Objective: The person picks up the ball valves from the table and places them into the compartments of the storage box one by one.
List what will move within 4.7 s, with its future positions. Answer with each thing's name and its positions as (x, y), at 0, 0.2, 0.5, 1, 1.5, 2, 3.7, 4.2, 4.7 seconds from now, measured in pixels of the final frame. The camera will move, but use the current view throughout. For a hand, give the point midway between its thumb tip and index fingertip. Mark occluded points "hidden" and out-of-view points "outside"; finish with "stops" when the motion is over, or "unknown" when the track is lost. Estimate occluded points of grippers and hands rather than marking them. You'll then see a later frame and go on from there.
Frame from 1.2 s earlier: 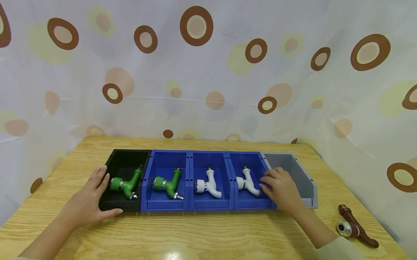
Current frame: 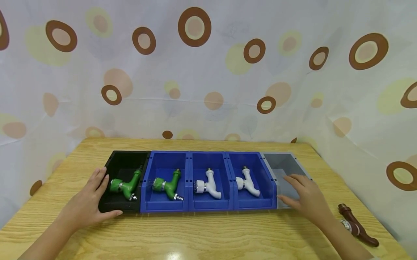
right hand: (282, 184) (289, 185) (299, 188) (311, 196) (325, 203) (343, 212) (356, 232) unknown

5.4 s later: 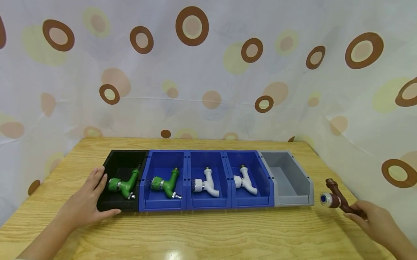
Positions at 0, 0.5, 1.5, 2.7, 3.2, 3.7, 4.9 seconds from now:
brown faucet valve with chrome cap: (338, 199) (333, 188) (308, 178) (288, 178) (286, 179) (283, 180) (282, 181)
right hand: (345, 211) (340, 202) (316, 189) (299, 186) (294, 187) (291, 187) (291, 188)

